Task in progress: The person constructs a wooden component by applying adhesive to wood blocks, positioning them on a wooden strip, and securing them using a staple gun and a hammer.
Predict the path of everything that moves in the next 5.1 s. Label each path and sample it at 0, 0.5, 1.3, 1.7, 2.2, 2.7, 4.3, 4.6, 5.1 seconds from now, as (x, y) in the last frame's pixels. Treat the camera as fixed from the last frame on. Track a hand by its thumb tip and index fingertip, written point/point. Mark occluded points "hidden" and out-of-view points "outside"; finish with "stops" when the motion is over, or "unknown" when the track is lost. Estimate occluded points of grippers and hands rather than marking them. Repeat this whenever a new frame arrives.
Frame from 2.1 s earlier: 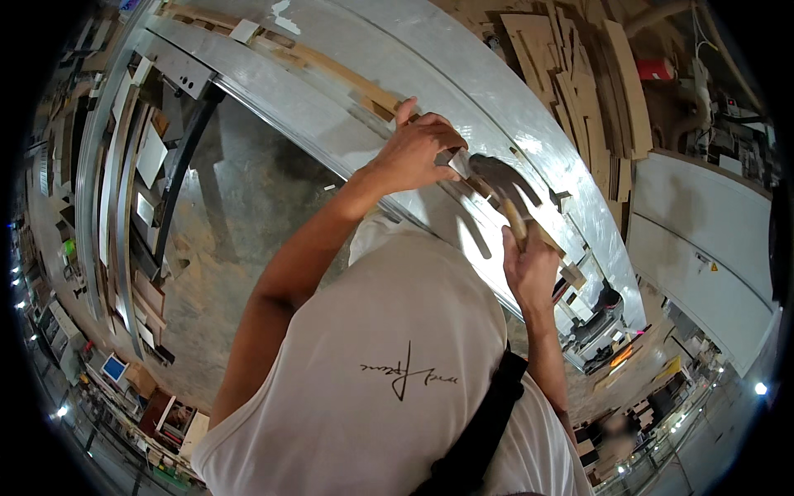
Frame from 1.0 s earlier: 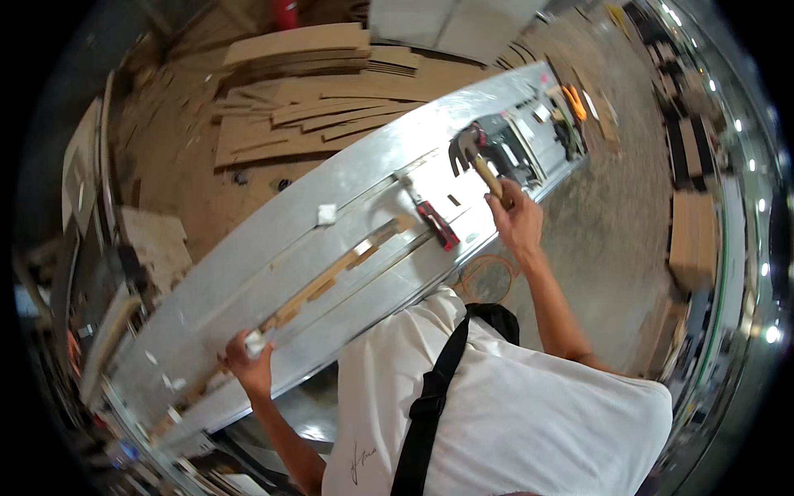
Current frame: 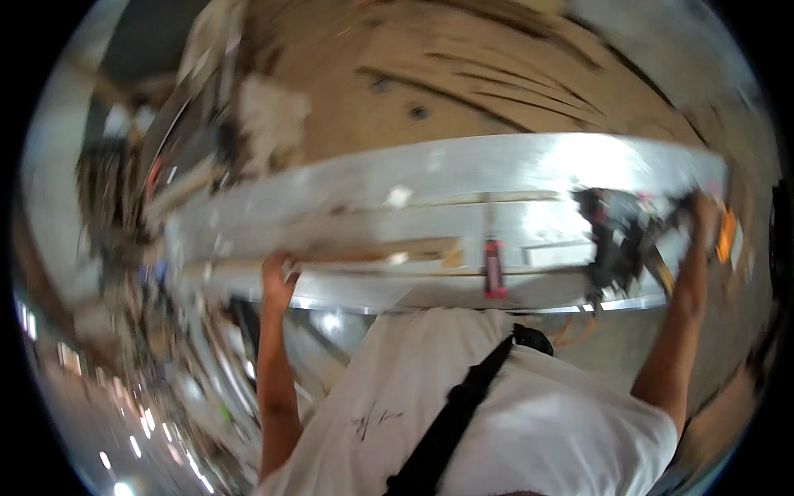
small white glue bottle: (697, 199) (686, 185) (333, 277) (320, 264) (315, 265) (316, 267) (288, 227) stops
pink glue bottle cap: (711, 199) (706, 201) (224, 286) (249, 256) (249, 256) (249, 255) (216, 264) stops
left hand: (296, 274)/(287, 256) (282, 268)/(265, 249) (245, 268)/(262, 257) (266, 245)/(276, 238) (265, 245)/(276, 240) (264, 245)/(275, 239) (243, 246)/(247, 237) stops
right hand: (692, 197)/(696, 195) (677, 194)/(677, 180) (332, 291)/(340, 282) (320, 272)/(328, 264) (316, 274)/(324, 268) (317, 275)/(324, 269) (281, 237)/(281, 230) stops

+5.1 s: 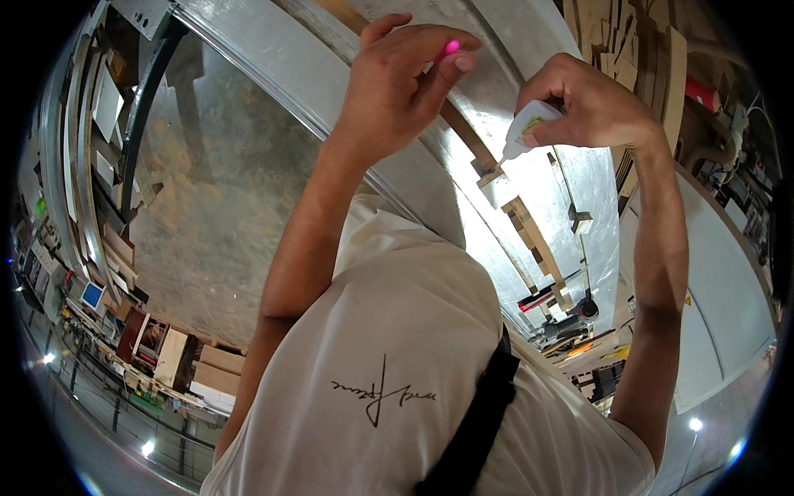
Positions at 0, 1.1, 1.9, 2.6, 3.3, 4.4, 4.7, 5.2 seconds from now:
small white glue bottle: (530, 128) (558, 259) (575, 326) (592, 353) (573, 339) (514, 173) (520, 157) (516, 148)
pink glue bottle cap: (452, 47) (562, 215) (604, 312) (615, 348) (638, 333) hidden hidden hidden
long wooden strip with attached blocks: (466, 131) (466, 131) (466, 131) (466, 131) (466, 131) (432, 57) stops
left hand: (475, 58)/(479, 42) (570, 194)/(583, 209) (612, 321)/(599, 300) (620, 352)/(622, 341) (649, 334)/(642, 330) (496, 92)/(485, 73) stops
right hand: (530, 136)/(523, 116) (555, 264)/(561, 247) (586, 331)/(586, 316) (593, 357)/(603, 343) (574, 342)/(580, 329) (516, 174)/(513, 174) (521, 161)/(520, 160) (519, 149)/(513, 152)

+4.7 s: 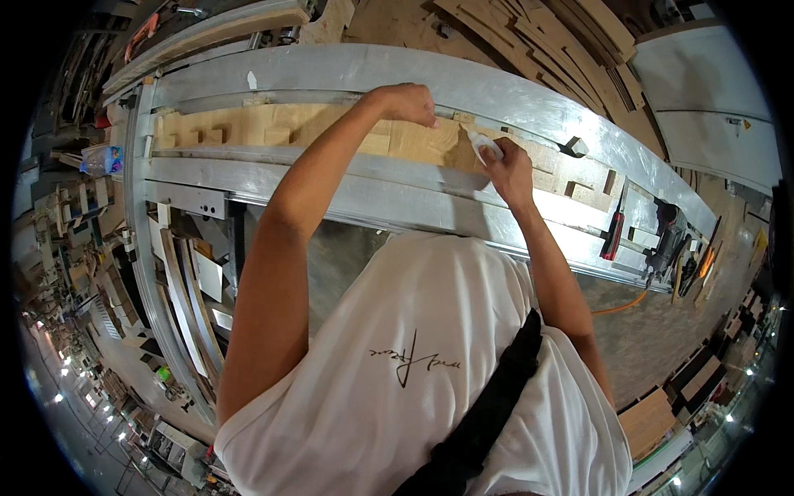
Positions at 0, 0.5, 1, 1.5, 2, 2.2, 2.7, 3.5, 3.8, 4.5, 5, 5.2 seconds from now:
small white glue bottle: (484, 148) (476, 145) (473, 145) (487, 151) (477, 146) (487, 160) (584, 212) (560, 220) (601, 223) (632, 229) (636, 232) (655, 205)
pink glue bottle cap: hidden hidden hidden hidden hidden hidden hidden (552, 154) (597, 173) (636, 209) (638, 213) (650, 191)
long wooden strip with attached blocks: (391, 138) (393, 138) (393, 138) (397, 140) (396, 139) (396, 140) (405, 168) (426, 175) stops
left hand: (435, 127)/(424, 121) (435, 128)/(422, 122) (435, 129)/(424, 122) (434, 127)/(417, 122) (435, 127)/(423, 122) (430, 132)/(424, 121) (419, 179)/(415, 164) (524, 129)/(579, 111) (616, 175)/(619, 129) (667, 208)/(652, 213) (661, 228)/(653, 216) (658, 213)/(658, 185)
right hand: (483, 149)/(490, 150) (474, 143)/(481, 149) (476, 143)/(469, 150) (492, 149)/(486, 158) (481, 144)/(477, 154) (493, 159)/(488, 167) (591, 214)/(578, 205) (560, 228)/(554, 216) (600, 226)/(593, 218) (635, 233)/(622, 224) (639, 233)/(634, 226) (649, 205)/(652, 194)

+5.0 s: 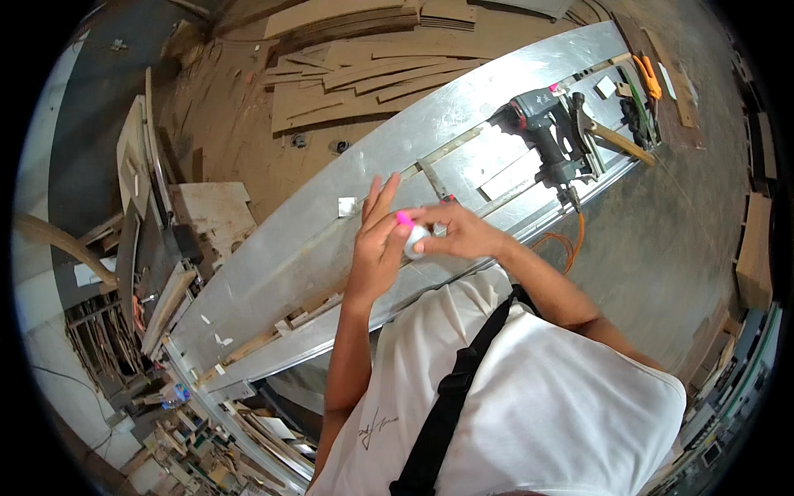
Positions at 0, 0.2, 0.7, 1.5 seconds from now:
small white glue bottle: (416, 241) (460, 153) (497, 126) hidden
pink glue bottle cap: (403, 219) (447, 144) (482, 129) (470, 130)
left hand: (411, 224)/(414, 207) (412, 200)/(395, 168) (347, 240)/(332, 223) (336, 213)/(343, 194)
right hand: (415, 240)/(412, 234) (452, 164)/(445, 149) (488, 142)/(474, 128) (509, 150)/(504, 128)

